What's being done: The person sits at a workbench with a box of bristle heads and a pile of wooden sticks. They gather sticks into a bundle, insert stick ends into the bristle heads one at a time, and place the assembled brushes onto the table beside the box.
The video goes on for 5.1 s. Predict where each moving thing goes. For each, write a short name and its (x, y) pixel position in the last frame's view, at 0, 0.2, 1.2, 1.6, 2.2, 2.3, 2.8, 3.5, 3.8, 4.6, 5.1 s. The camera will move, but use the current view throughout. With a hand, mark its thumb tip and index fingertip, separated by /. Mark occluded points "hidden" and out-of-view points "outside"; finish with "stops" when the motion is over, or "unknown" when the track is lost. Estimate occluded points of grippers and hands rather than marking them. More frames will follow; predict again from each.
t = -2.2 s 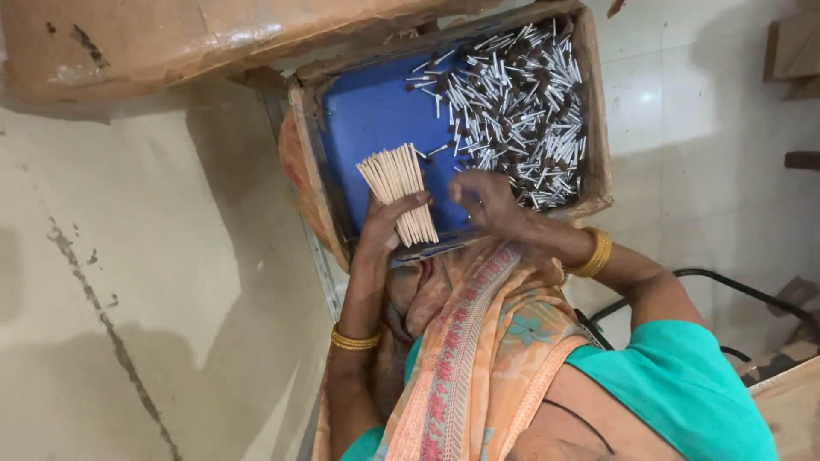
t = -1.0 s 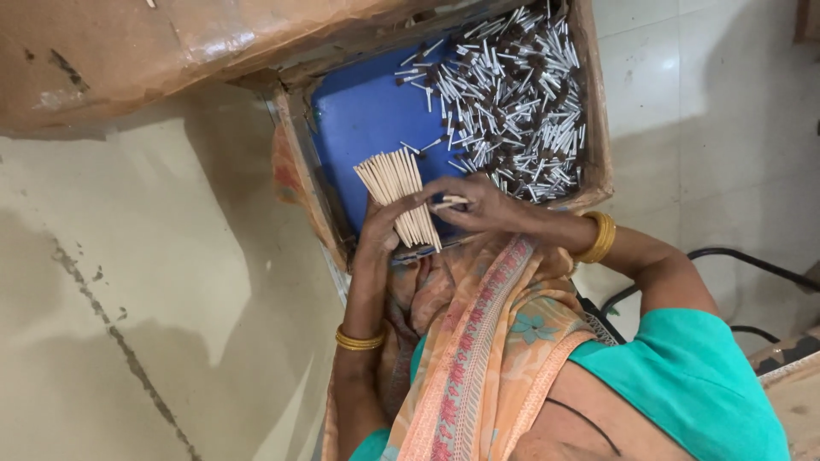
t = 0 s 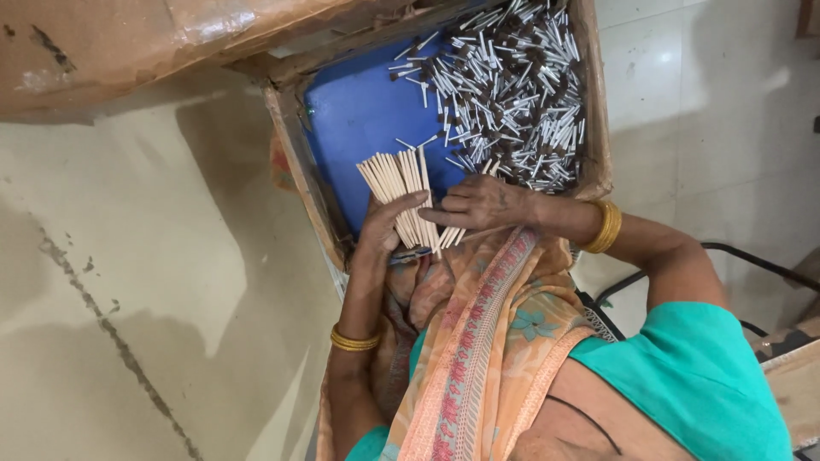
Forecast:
bundle of wooden sticks: (402, 197) (403, 199) (404, 191) (403, 190) (403, 193) (402, 193) (387, 203) (400, 198) (408, 200) (410, 207) (406, 209)
bundle of wooden sticks: (469, 205) (470, 209) (472, 189) (471, 188) (462, 190) (456, 191) (446, 110) (442, 114) (444, 163) (457, 167) (448, 167)
left hand: (420, 196)/(412, 179) (421, 197)/(414, 181) (426, 189)/(420, 170) (426, 186)/(419, 169) (424, 189)/(417, 171) (423, 187)/(416, 171) (409, 196)/(398, 176) (424, 198)/(415, 183) (436, 200)/(427, 183) (431, 205)/(423, 189) (431, 210)/(423, 193)
right hand: (455, 235)/(421, 210) (452, 235)/(424, 211) (457, 191)/(433, 195) (457, 194)/(432, 196) (452, 190)/(435, 197) (445, 192)/(434, 199) (427, 122)/(423, 128) (428, 137)/(432, 142) (428, 190)/(438, 191) (446, 197)/(444, 191) (437, 193)/(444, 191)

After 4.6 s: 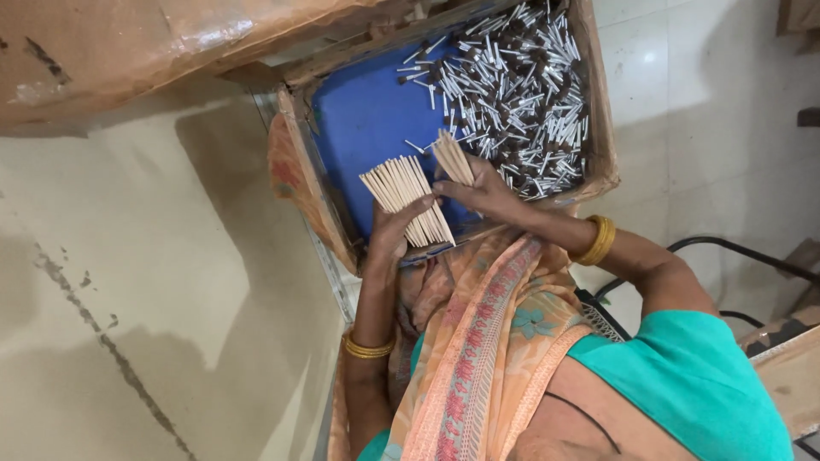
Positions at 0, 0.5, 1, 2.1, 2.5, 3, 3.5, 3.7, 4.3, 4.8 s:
bundle of wooden sticks: (407, 201) (404, 203) (393, 199) (395, 197) (396, 196) (390, 200) (401, 199) stops
bundle of wooden sticks: (454, 161) (445, 161) (450, 227) (450, 219) (453, 211) (452, 208) (454, 165) (444, 161) (478, 166) (474, 157)
right hand: (443, 191)/(442, 185) (435, 187)/(441, 185) (451, 226)/(422, 216) (454, 211)/(422, 206) (452, 227)/(425, 212) (451, 214)/(424, 209) (437, 177)/(430, 171) (426, 180)/(429, 178) (461, 186)/(461, 175) (459, 176)/(457, 163)

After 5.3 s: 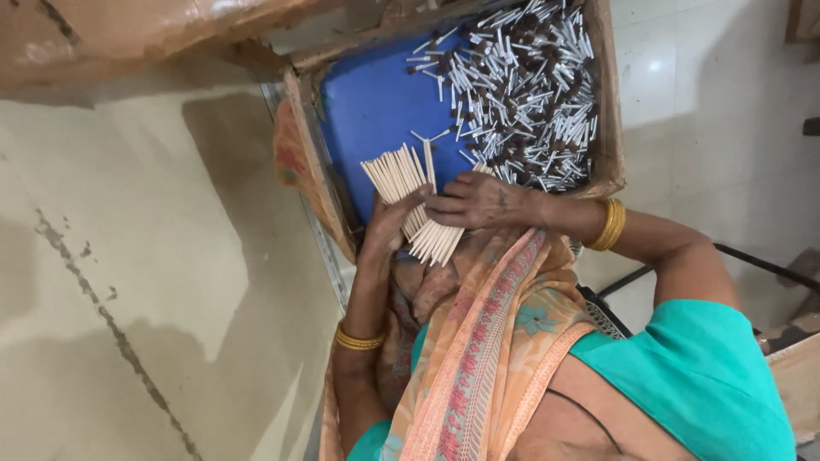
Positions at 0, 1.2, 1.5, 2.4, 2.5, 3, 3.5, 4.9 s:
bundle of wooden sticks: (401, 188) (411, 192) (404, 190) (409, 190) (406, 190) (403, 197) (409, 195) (417, 195)
bundle of wooden sticks: (450, 219) (463, 200) (459, 222) (461, 230) (460, 224) (462, 218) (472, 201) (467, 167)
left hand: (424, 190)/(423, 180) (426, 189)/(424, 177) (429, 187)/(428, 177) (432, 192)/(427, 175) (427, 190)/(423, 177) (424, 202)/(423, 189) (435, 207)/(433, 167) (448, 201)/(443, 173)
right hand: (467, 223)/(432, 211) (456, 211)/(449, 183) (461, 215)/(440, 204) (462, 218)/(439, 215) (480, 227)/(433, 215) (464, 216)/(441, 212) (453, 192)/(452, 175) (454, 189)/(452, 173)

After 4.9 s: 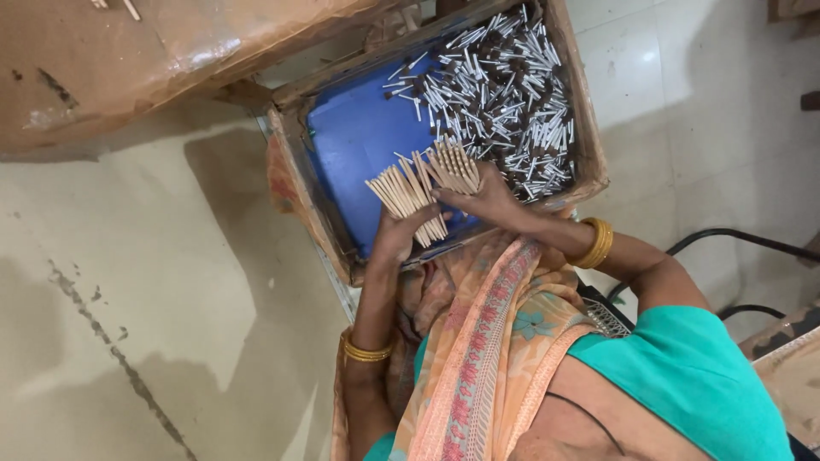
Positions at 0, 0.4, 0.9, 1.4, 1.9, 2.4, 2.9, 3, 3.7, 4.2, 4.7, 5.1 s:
bundle of wooden sticks: (454, 172) (454, 219) (437, 176) (446, 230) (439, 174) (482, 162) (454, 239) (461, 221) (457, 238) (460, 232) (472, 175) (444, 172)
left hand: (437, 206)/(430, 179) (425, 215)/(424, 177) (432, 214)/(426, 183) (422, 218)/(426, 187) (429, 219)/(425, 194) (423, 214)/(424, 182) (427, 226)/(431, 195) (428, 223)/(429, 196) (427, 230)/(435, 196) (431, 229)/(430, 205) (430, 218)/(431, 176) (438, 216)/(429, 187)
right hand: (442, 194)/(439, 179) (452, 211)/(435, 200) (434, 196)/(435, 181) (450, 218)/(432, 206) (425, 203)/(427, 186) (456, 188)/(467, 160) (444, 230)/(438, 214) (440, 224)/(441, 194) (471, 238)/(439, 224) (467, 231)/(443, 223) (456, 204)/(460, 171) (430, 201)/(433, 174)

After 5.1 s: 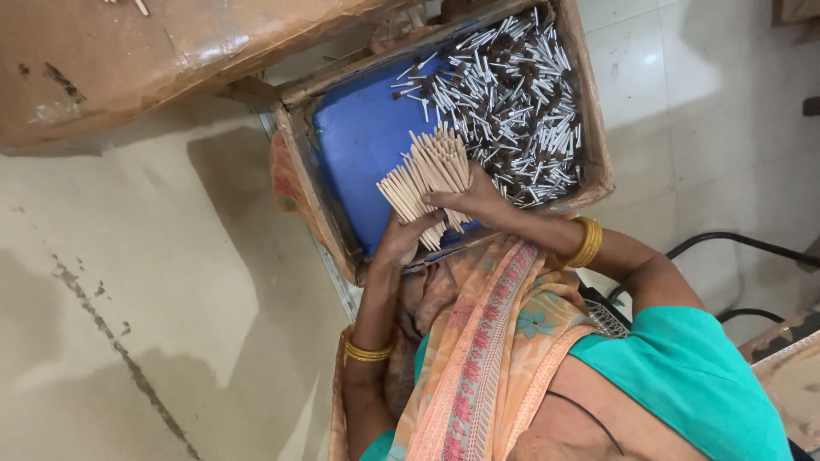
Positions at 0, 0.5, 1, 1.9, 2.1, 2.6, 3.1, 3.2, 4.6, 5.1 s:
bundle of wooden sticks: (410, 206) (407, 209) (404, 212) (395, 199) (392, 205) (404, 210) (394, 196) (400, 200) (422, 190) hidden
bundle of wooden sticks: (443, 170) (442, 168) (440, 172) (444, 234) (448, 227) (439, 168) (443, 224) (444, 238) (454, 163) (446, 224)
left hand: (439, 214)/(429, 186) (432, 215)/(427, 189) (426, 209)/(418, 182) (425, 209)/(433, 180) (421, 208)/(427, 178) (431, 207)/(421, 171) (411, 197)/(417, 169) (414, 210)/(426, 171) (437, 199)/(434, 156) (423, 175)/(444, 152)
right hand: (429, 200)/(432, 173) (431, 196)/(432, 178) (428, 197)/(432, 169) (450, 234)/(433, 205) (449, 218)/(443, 193) (425, 200)/(426, 170) (448, 230)/(434, 195) (453, 226)/(429, 209) (444, 193)/(449, 165) (441, 213)/(432, 183)

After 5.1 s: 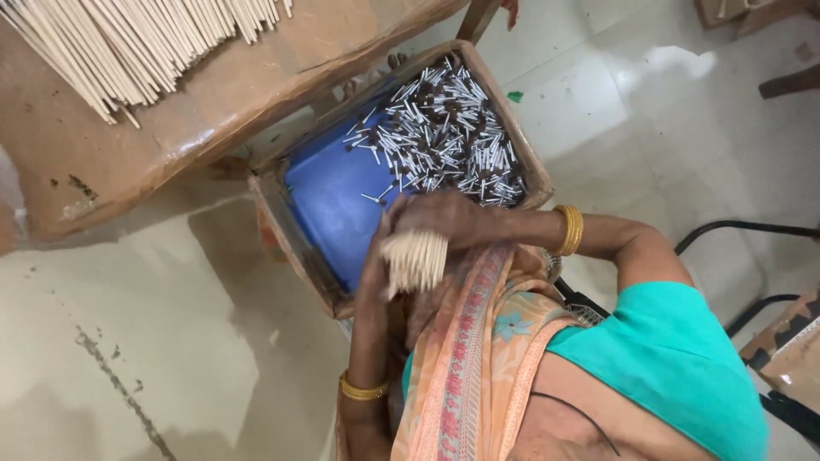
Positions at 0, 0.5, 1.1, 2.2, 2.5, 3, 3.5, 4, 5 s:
bundle of wooden sticks: (416, 256) outside outside outside (426, 35) outside outside outside outside
left hand: (384, 217)/(405, 195) (439, 271)/(437, 265) outside outside (423, 15)/outside outside outside outside outside
right hand: (411, 248)/(395, 222) (432, 29)/outside (378, 14)/outside (359, 60)/outside (416, 150)/(419, 133) outside outside outside outside

